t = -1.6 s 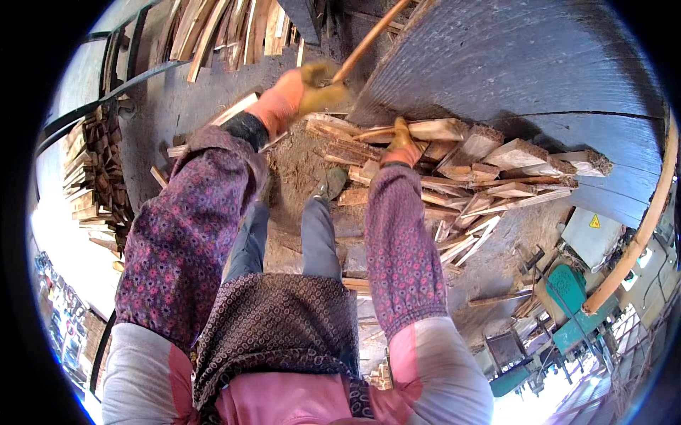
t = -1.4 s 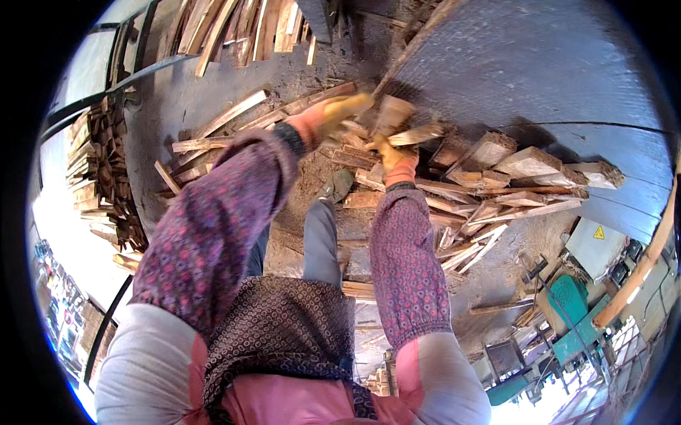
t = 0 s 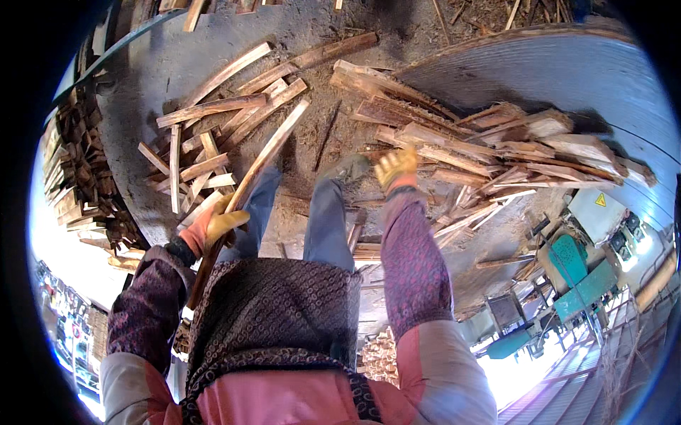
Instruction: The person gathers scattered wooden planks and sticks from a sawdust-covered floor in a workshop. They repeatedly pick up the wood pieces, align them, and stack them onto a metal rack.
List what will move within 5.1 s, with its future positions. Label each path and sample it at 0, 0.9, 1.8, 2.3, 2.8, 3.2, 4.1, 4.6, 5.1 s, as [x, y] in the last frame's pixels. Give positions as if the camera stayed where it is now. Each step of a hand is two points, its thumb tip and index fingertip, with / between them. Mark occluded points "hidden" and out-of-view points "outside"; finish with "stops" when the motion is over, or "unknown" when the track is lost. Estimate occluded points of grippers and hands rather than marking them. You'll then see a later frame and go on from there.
bundle of wooden planks: [251, 178] [311, 209] [320, 206] [325, 188] [335, 189] [321, 190] [288, 216] [120, 231] [53, 243]
left hand: [247, 213]/[247, 190] [319, 203]/[319, 212] [316, 198]/[317, 202] [310, 190]/[312, 196] [326, 175]/[329, 182] [306, 173]/[311, 175] [274, 216]/[286, 216] [127, 246]/[136, 227] [50, 251]/[56, 250]
right hand: [413, 141]/[396, 148] [317, 250]/[311, 239] [380, 194]/[369, 191] [340, 220]/[337, 214] [446, 176]/[444, 174] [325, 238]/[318, 227] [291, 276]/[301, 260] [150, 302]/[157, 254] [71, 254]/[73, 216]

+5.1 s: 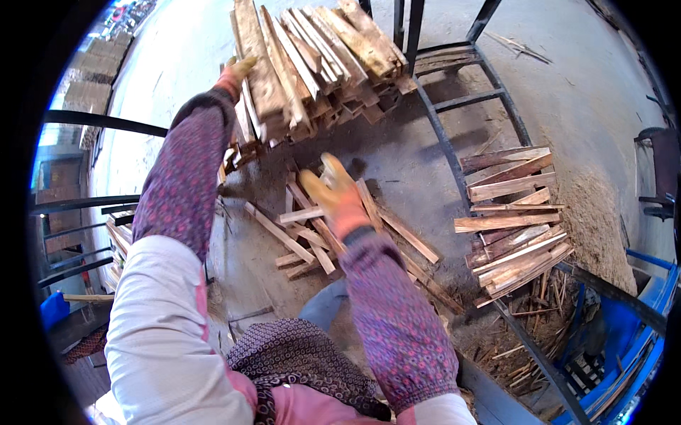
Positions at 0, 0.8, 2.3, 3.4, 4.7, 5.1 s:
bundle of pale wooden planks: hidden hidden hidden [379, 369] [367, 364] [382, 340]
left hand: [259, 62]/[251, 64] [316, 85]/[308, 80] [341, 321]/[346, 310] [373, 375]/[376, 362] [351, 366]/[349, 363] [368, 339]/[364, 344]
right hand: [309, 183]/[333, 166] [378, 345]/[378, 345] [400, 371]/[404, 368] [415, 405]/[409, 390] [340, 389]/[337, 378] [374, 351]/[371, 348]

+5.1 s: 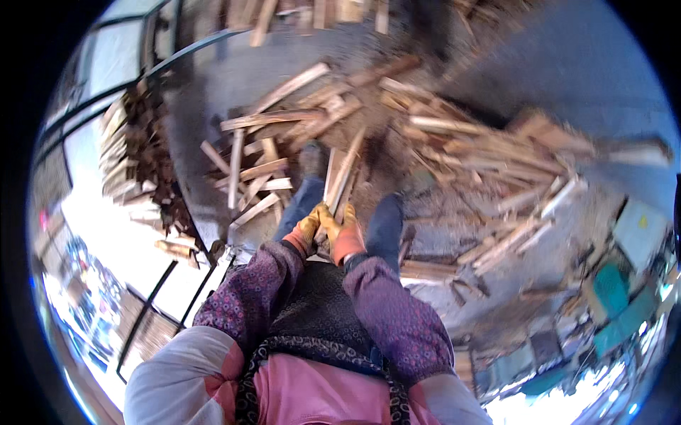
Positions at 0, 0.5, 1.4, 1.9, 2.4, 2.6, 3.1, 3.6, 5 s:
bundle of pale wooden planks: [338, 186] [128, 193] hidden hidden hidden hidden hidden hidden hidden
long thin wooden slat: hidden hidden hidden [494, 174] [390, 202] [372, 198] [378, 210] [315, 64] hidden
bundle of orange-brown planks: hidden hidden hidden hidden [467, 170] [467, 170] [434, 215] [363, 220] [405, 218]
left hand: [325, 202]/[338, 208] [162, 251]/[169, 233] [326, 230]/[328, 212] [386, 219]/[387, 207] [394, 211]/[392, 208] [376, 199]/[382, 204] [374, 213]/[379, 217] [321, 74]/[317, 61] [373, 224]/[378, 230]
right hand: [326, 208]/[340, 205] [142, 270]/[137, 241] [482, 235]/[487, 233] [490, 165]/[475, 163] [378, 239]/[370, 241] [449, 181]/[440, 182] [410, 228]/[404, 224] [349, 281]/[346, 269] [405, 253]/[402, 248]

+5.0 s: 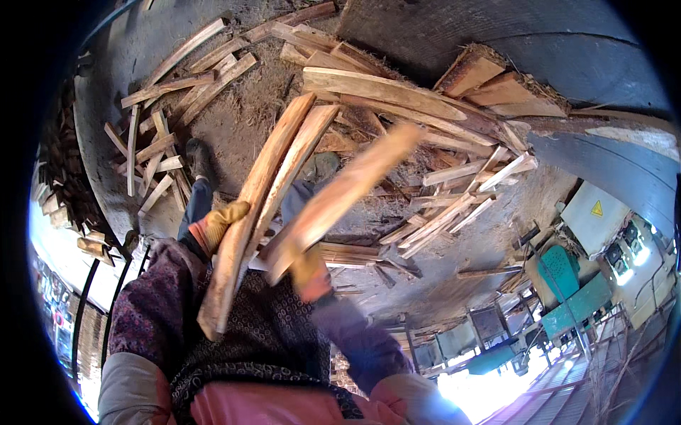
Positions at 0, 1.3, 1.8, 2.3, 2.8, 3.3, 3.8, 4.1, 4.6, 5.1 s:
bundle of orange-brown planks: [261, 202] [60, 249] hidden hidden hidden hidden hidden hidden hidden hidden
bundle of wooden slats and planks: hidden hidden hidden hidden [415, 120] [404, 121] [291, 189] [299, 190] [298, 191] [306, 183]
left hand: [246, 206]/[258, 213] [105, 232]/[126, 223] unknown
right hand: [290, 243]/[292, 235] [131, 235]/[148, 242] [165, 228]/[181, 226] [234, 255]/[239, 249] [349, 197]/[343, 200] [394, 117]/[390, 116] [428, 146]/[432, 145] [367, 180]/[364, 179] [377, 140]/[396, 131] [370, 169]/[386, 159]

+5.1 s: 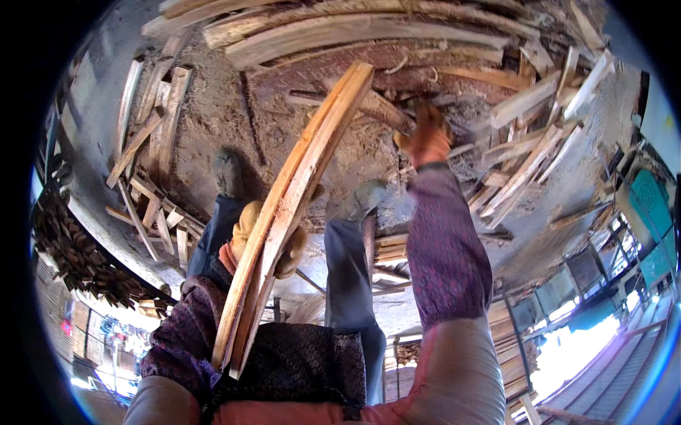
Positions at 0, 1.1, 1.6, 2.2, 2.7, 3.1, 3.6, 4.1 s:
bundle of wooden slats and planks: [282, 207] [341, 239] [351, 237] [352, 239] [372, 243] [377, 236] [373, 243] [363, 254]
narrow wooden plank: hidden hidden [509, 185] [479, 185] [395, 261] [403, 251] [396, 265] [385, 280]
narrow wooden plank: hidden hidden hidden [530, 196] [530, 196] [501, 173] [491, 176] [429, 273]
left hand: [242, 213]/[280, 206] [328, 216]/[334, 223] [327, 237]/[339, 239] [327, 235]/[329, 227] [335, 261]/[340, 232] [344, 258]/[344, 226] [333, 261]/[335, 226] [346, 262]/[343, 225]
right hand: [403, 130]/[419, 109] [490, 145]/[502, 152] [324, 304]/[307, 299] [452, 174]/[467, 156] [412, 240]/[427, 221] [473, 189]/[483, 193] [436, 187]/[447, 172] [395, 274]/[387, 264]

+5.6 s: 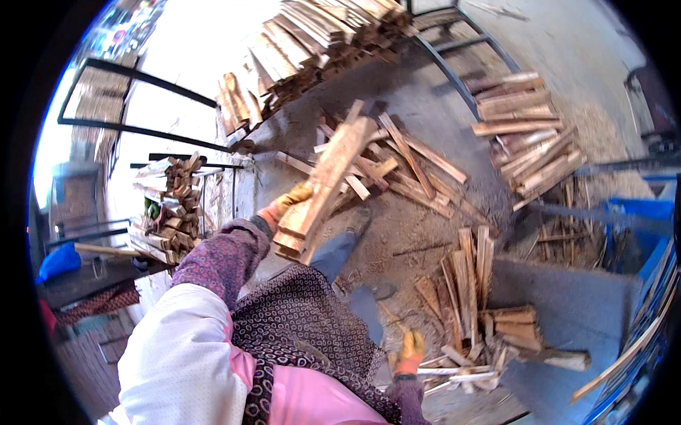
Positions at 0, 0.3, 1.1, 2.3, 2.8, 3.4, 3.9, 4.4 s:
bundle of wooden slats and planks: [325, 186] [214, 101] hidden hidden hidden hidden hidden hidden
bundle of long bark-edged slats: hidden hidden hidden [474, 284] [409, 284] [416, 277] [421, 267] [415, 261]
long wide wooden slab: hidden hidden hidden [461, 282] [468, 281] [443, 285] [415, 268] [406, 262]
left hand: [308, 188]/[321, 196] [208, 101]/[216, 102] [305, 212]/[310, 200] [422, 313]/[419, 307] [413, 276]/[412, 285] [420, 274]/[418, 278] [418, 255]/[416, 263] [412, 251]/[412, 259]
right hand: [408, 332]/[412, 331] [421, 300]/[430, 299] [384, 318]/[391, 317] [469, 307]/[476, 306] [464, 295]/[480, 293] [439, 302]/[443, 303] [442, 271]/[460, 261] [441, 299]/[445, 296]

